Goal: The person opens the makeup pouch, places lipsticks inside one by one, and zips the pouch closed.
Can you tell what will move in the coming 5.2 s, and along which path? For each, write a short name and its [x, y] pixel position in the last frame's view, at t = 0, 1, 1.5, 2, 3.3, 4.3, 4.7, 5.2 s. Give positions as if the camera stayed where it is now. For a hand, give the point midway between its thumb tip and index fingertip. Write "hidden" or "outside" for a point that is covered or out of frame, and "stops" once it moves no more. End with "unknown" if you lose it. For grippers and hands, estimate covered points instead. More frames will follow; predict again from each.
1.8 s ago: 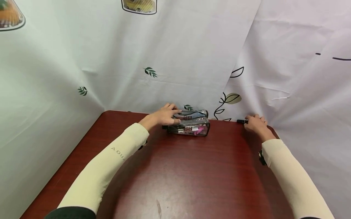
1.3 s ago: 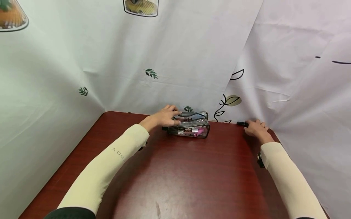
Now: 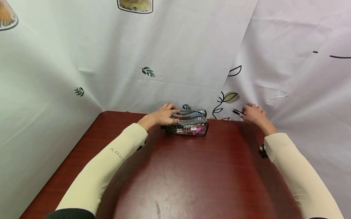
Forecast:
black lipstick tube: [239, 113] [191, 110] hidden hidden hidden hidden hidden hidden
left hand: [177, 116] [178, 116] [177, 115] [177, 115] [192, 116] [192, 117] unknown
right hand: [241, 114] [192, 111] [185, 113] [199, 106] [208, 123] [208, 127] stops

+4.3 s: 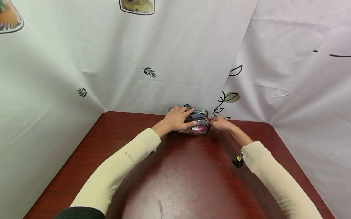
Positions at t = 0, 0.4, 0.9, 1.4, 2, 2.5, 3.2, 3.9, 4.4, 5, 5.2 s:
clear makeup pouch with black trim: [189, 123] [189, 123] [189, 123] [189, 123] [189, 123] [189, 123] [189, 124] [190, 128] [190, 133] [193, 135] [193, 135]
right hand: [209, 127] [209, 127] [208, 127] [208, 127] [208, 127] [207, 128] [208, 127] [211, 125] [210, 117] [203, 115] [202, 115]

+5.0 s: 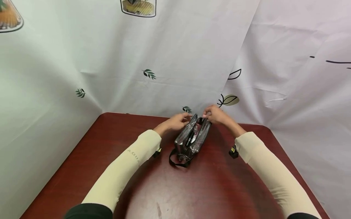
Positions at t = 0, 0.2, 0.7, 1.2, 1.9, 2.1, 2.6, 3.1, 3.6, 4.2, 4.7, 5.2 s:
left hand: [190, 121] [193, 121] [187, 120] [187, 119] [191, 118] [192, 117] [191, 115] [190, 115] [191, 114] [206, 142] [205, 152] [183, 135]
right hand: [203, 117] [201, 117] [198, 112] [198, 116] [197, 125] [197, 125] [196, 137] [196, 155] [194, 154] [196, 111] [194, 115] [207, 123]

